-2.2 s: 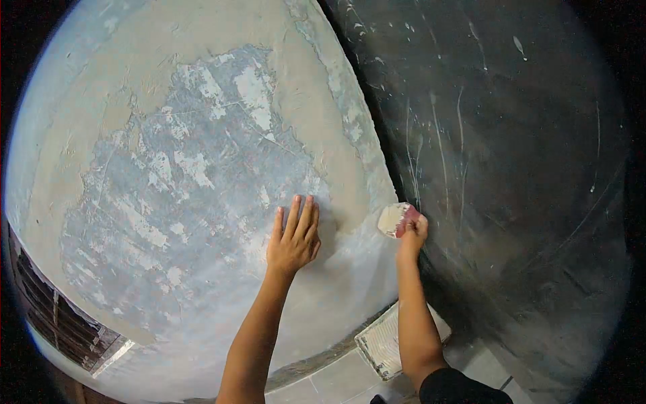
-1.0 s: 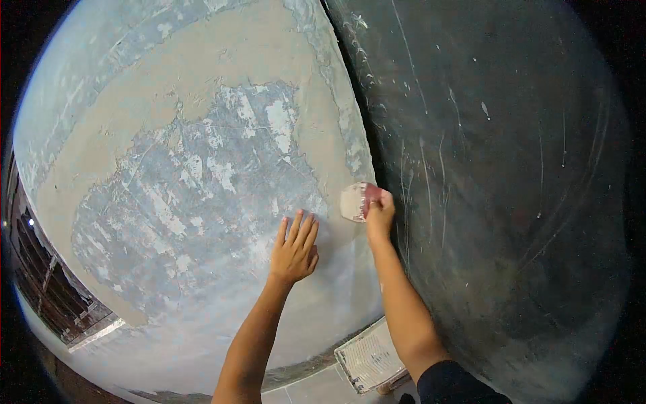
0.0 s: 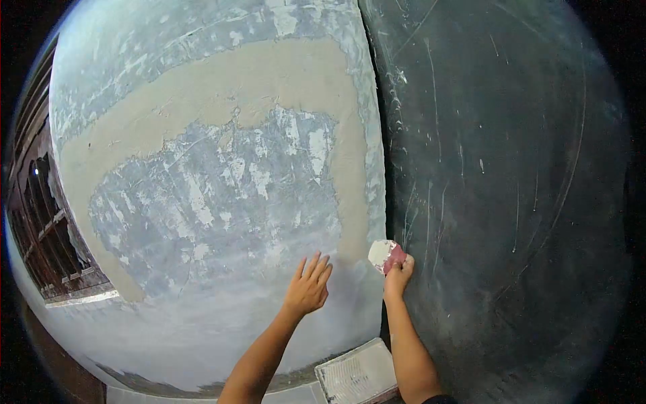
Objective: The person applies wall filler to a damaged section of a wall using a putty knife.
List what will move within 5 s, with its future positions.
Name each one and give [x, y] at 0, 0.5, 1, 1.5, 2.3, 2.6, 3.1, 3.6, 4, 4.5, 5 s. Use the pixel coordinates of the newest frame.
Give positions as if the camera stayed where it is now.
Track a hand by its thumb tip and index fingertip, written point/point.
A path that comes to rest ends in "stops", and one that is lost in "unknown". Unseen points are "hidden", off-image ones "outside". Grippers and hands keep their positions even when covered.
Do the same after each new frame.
red plastic putty scraper: [387, 257] [371, 318] [373, 353] [384, 361] [389, 361] [386, 366] [389, 357] [388, 356] [390, 360] [375, 376] [361, 344]
left hand: [324, 285]/[328, 265] [336, 354]/[339, 339] [341, 385]/[341, 373] [357, 387]/[354, 376] [362, 388]/[359, 379] [360, 391]/[357, 382] [361, 387]/[358, 378] [363, 387]/[360, 378] [362, 389]/[359, 380] [348, 388]/[345, 378] [328, 364]/[327, 350]
right hand: [395, 259]/[400, 253] [377, 321]/[378, 315] [377, 352]/[378, 349] [389, 361]/[390, 359] [392, 361]/[395, 359] [390, 366]/[393, 364] [392, 356]/[394, 353] [392, 358]/[392, 355] [393, 361]/[395, 359] [383, 372]/[384, 373] [369, 347]/[369, 340]

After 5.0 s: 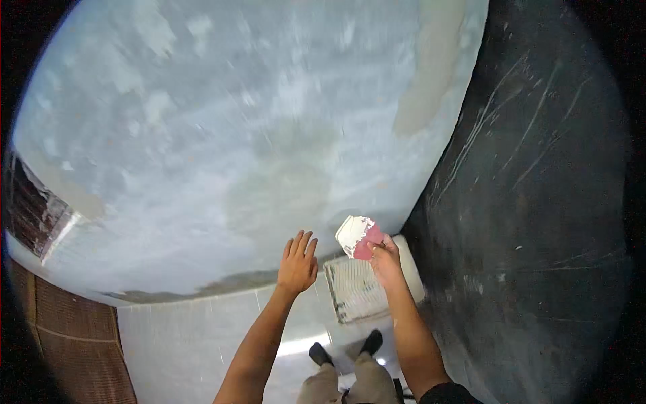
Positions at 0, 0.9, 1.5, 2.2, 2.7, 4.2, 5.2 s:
red plastic putty scraper: [359, 237] [361, 207] [284, 105] [290, 92] [322, 94] [315, 5] outside
left hand: [313, 260]/[314, 240] [257, 205]/[258, 182] [240, 141]/[230, 96] [235, 138]/[219, 95] [253, 140]/[236, 87] [257, 132]/[238, 83] [255, 130]/[236, 82]
right hand: [369, 244]/[371, 233] [366, 224]/[373, 203] [303, 140]/[299, 112] [288, 130]/[280, 99] [370, 114]/[344, 70] outside outside

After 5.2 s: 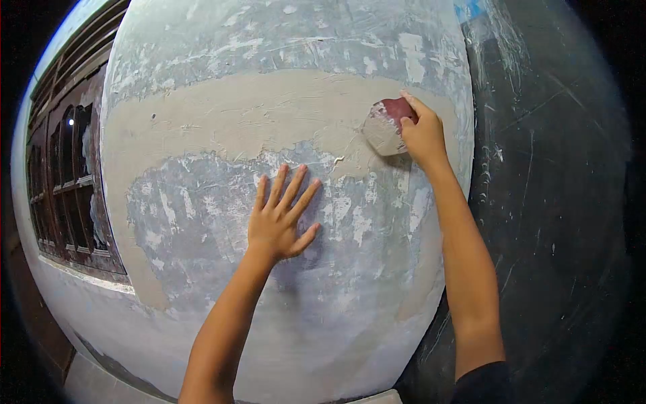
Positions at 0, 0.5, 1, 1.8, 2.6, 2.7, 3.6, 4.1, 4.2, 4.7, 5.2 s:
red plastic putty scraper: [389, 125] [390, 131] [382, 147] [360, 132] [386, 107] [367, 118] [362, 135] [365, 141] [400, 135] [402, 147] [415, 155]
right hand: [405, 119]/[402, 96] [406, 123]/[405, 102] [406, 139]/[403, 116] [376, 120]/[364, 100] [403, 99]/[400, 79] [388, 105]/[381, 84] [379, 127]/[374, 106] [380, 134]/[375, 113] [418, 131]/[418, 114] [418, 145]/[423, 129] [428, 154]/[434, 140]

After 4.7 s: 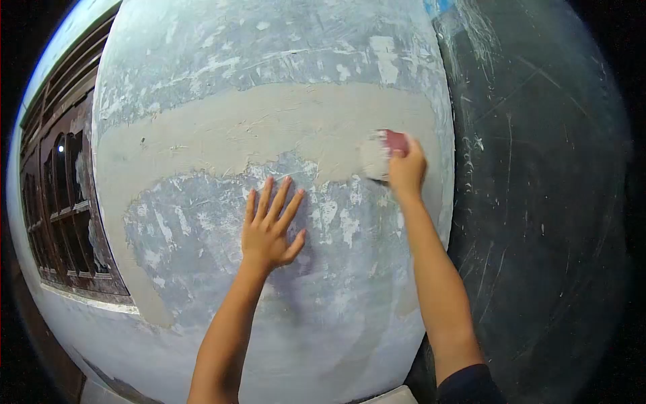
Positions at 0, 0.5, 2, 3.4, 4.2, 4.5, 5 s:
red plastic putty scraper: [383, 155] [396, 160] [396, 147] [398, 148] [403, 143] [406, 149] [387, 148]
right hand: [398, 151]/[402, 135] [408, 159]/[414, 144] [410, 146]/[413, 133] [411, 145]/[413, 133] [415, 141]/[419, 129] [418, 147]/[421, 135] [405, 145]/[407, 132]

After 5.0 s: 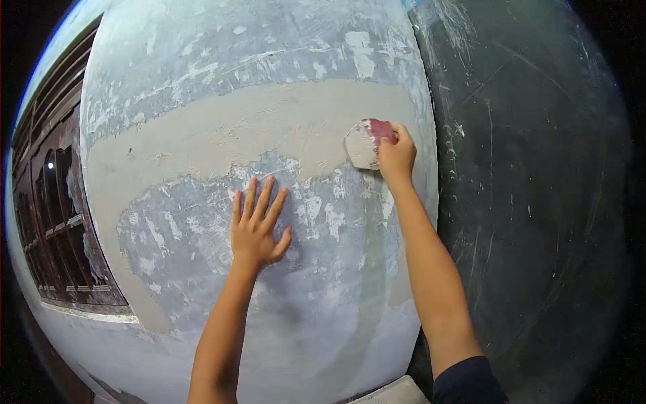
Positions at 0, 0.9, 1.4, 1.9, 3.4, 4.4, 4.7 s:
red plastic putty scraper: [368, 143] [402, 286] [406, 297] [420, 321] [421, 335] [365, 261] [370, 268]
left hand: [285, 229]/[284, 189] [349, 342]/[354, 335] [362, 352]/[362, 341] [391, 364]/[386, 354] [388, 368]/[380, 357] [336, 279]/[328, 258] [339, 291]/[334, 268]
right hand: [386, 140]/[387, 127] [412, 275]/[408, 267] [413, 291]/[411, 288] [423, 319]/[426, 317] [426, 330]/[427, 328] [377, 260]/[374, 254] [382, 271]/[375, 262]

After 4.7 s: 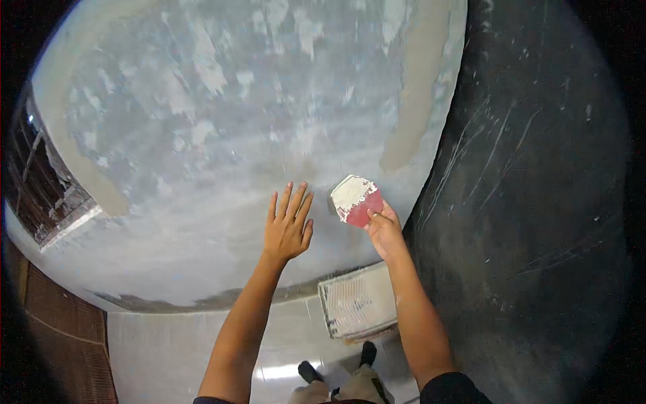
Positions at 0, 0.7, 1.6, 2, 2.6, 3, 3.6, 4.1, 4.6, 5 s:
red plastic putty scraper: [357, 200] [354, 175] [362, 135] [350, 122] [349, 131] [359, 151] [370, 95] [378, 97] [385, 98] [387, 98]
left hand: [309, 221]/[310, 193] [291, 213]/[294, 191] [300, 165]/[302, 138] [302, 156]/[300, 134] [319, 156]/[326, 136] [325, 166]/[335, 141] [322, 167]/[337, 143] unknown
right hand: [368, 209]/[366, 193] [362, 187]/[364, 169] [362, 156]/[364, 139] [340, 147]/[342, 128] [342, 150]/[344, 131] [362, 168]/[357, 152] [386, 89]/[378, 62] [393, 94]/[394, 70] [398, 96]/[402, 75] [400, 97]/[405, 78]

